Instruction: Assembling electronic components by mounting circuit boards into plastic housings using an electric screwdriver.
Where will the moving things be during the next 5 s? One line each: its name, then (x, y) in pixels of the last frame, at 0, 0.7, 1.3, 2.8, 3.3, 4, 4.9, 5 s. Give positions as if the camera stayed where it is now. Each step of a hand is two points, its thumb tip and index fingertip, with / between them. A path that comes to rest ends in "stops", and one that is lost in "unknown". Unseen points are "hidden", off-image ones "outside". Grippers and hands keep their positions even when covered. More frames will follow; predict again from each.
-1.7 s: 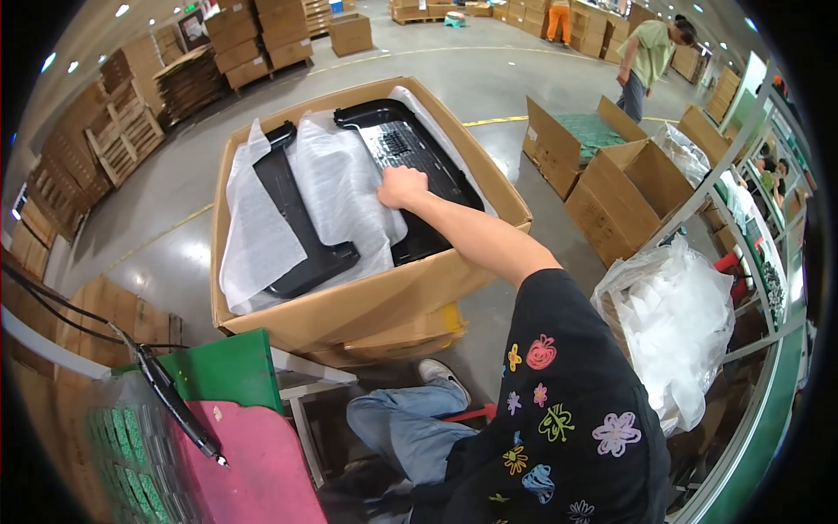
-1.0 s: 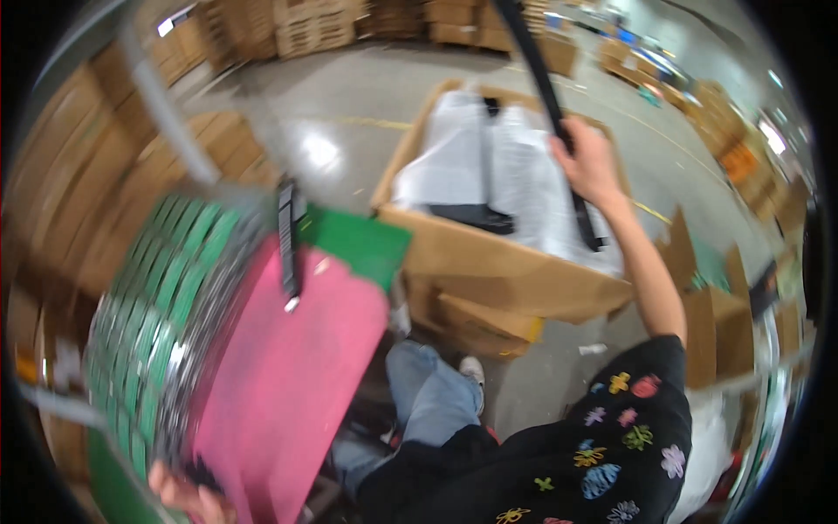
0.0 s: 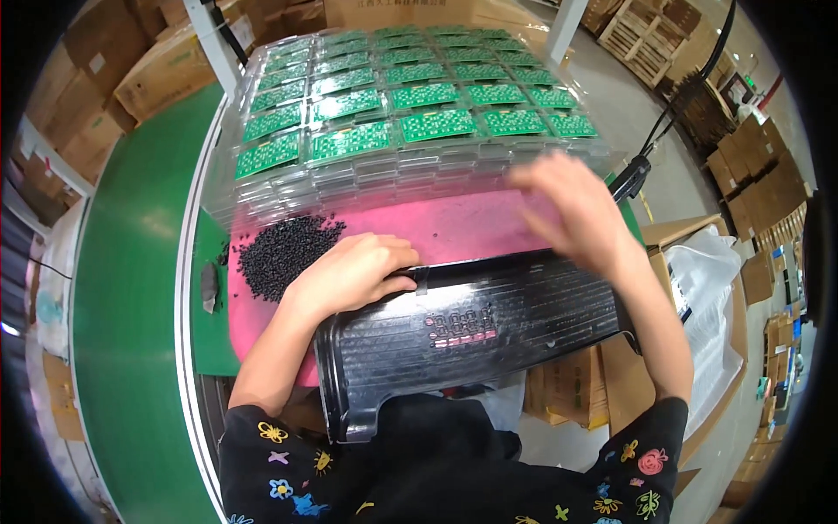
green circuit board: (437, 124) (433, 94) (488, 284) (465, 317) stops
black electric screwdriver: (626, 181) (626, 181) (626, 181) (626, 181) (646, 183) (594, 257) (588, 318) (583, 319)
handful of small black screws: hidden hidden hidden hidden hidden (340, 232) (462, 303) (456, 304)
left hand: (411, 283)/(409, 264) (412, 273)/(404, 252) (429, 323)/(454, 265) (413, 287)/(404, 273) (331, 243)/(335, 228) (341, 217)/(337, 212) (443, 305)/(449, 296) (446, 310)/(450, 300)
right hand: (525, 215)/(523, 184) (445, 123)/(423, 55) (522, 301)/(532, 241) (597, 221)/(608, 184) (635, 167)/(637, 167) (681, 216)/(622, 196) (695, 383)/(680, 310) (691, 386)/(674, 314)

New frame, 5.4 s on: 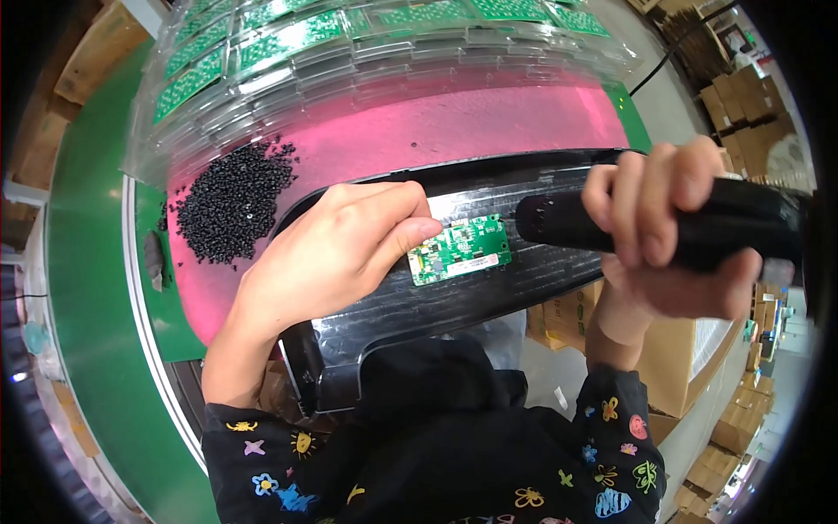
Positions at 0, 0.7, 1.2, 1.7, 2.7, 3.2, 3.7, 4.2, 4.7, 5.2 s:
black electric screwdriver: (661, 220) (630, 191) (622, 174) (629, 262) (639, 250) (596, 198) (536, 185) (503, 177) (601, 242) (626, 266)
handful of small black screws: hidden hidden hidden (453, 245) hidden hidden hidden hidden (455, 226) (457, 244)
left hand: (422, 232)/(413, 224) (424, 277)/(415, 258) (420, 271)/(409, 257) (439, 266)/(429, 240) (443, 249)/(434, 221) (393, 176)/(378, 179) (406, 192)/(406, 177) (406, 188)/(386, 187) (427, 239)/(427, 221) (431, 251)/(434, 234)
right hand: (754, 294)/(690, 193) (680, 218)/(605, 152) (640, 192)/(572, 142) (763, 378)/(752, 273) (762, 320)/(687, 208) (687, 223)/(554, 151) (547, 209)/(476, 144) (470, 202)/(446, 140) (740, 386)/(722, 226) (718, 400)/(725, 274)

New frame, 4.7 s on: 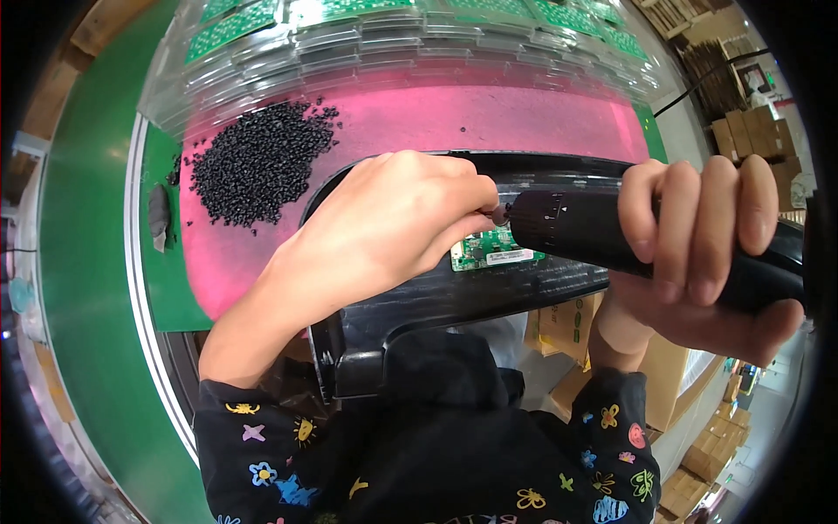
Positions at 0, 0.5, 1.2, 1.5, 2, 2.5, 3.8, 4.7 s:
black plastic housing: (498, 255) (498, 255) (498, 255) (498, 255) (498, 255) (498, 255) (501, 229) (511, 199)
black electric screwdriver: (661, 238) (659, 269) (673, 253) (667, 241) (654, 276) (656, 272) (572, 84) (592, 103)
handful of small black screws: (501, 214) (502, 231) (508, 236) (510, 238) (514, 241) hidden hidden hidden
left hand: (471, 223)/(474, 204) (476, 235)/(483, 218) (464, 206)/(469, 191) (470, 204)/(455, 194) (484, 249)/(487, 228) (484, 242)/(489, 213) (421, 180)/(438, 141) (411, 142)/(433, 129)
right hand: (762, 363)/(755, 235) (737, 385)/(749, 276) (733, 273)/(677, 213) (702, 268)/(653, 200) (760, 367)/(759, 289) (739, 388)/(731, 279) (661, 105)/(648, 94) (671, 247)/(683, 246)

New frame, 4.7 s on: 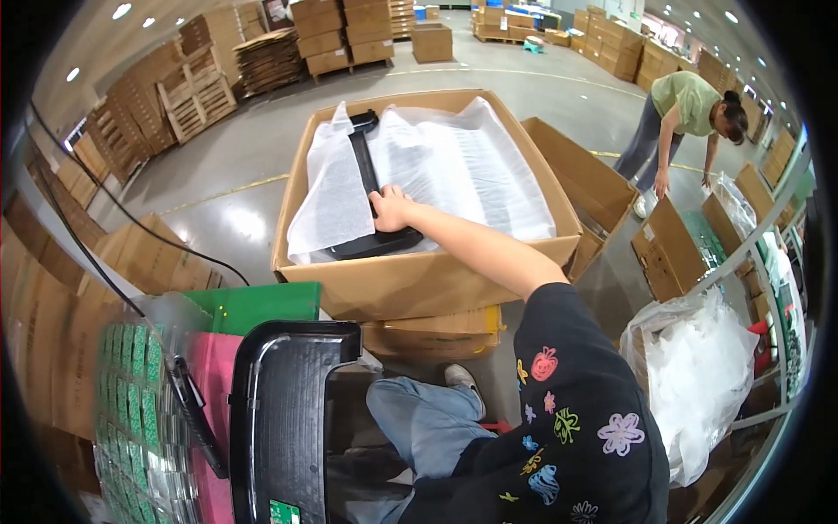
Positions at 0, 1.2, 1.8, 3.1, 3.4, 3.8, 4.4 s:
black plastic housing: (281, 478) (309, 498) stops
left hand: outside outside outside outside (237, 518)/(229, 511) (237, 509)/(234, 507) outside
right hand: (369, 224)/(373, 198) (416, 179)/(412, 165) (407, 175)/(406, 168) (409, 171)/(407, 159) (406, 177)/(403, 165) stops

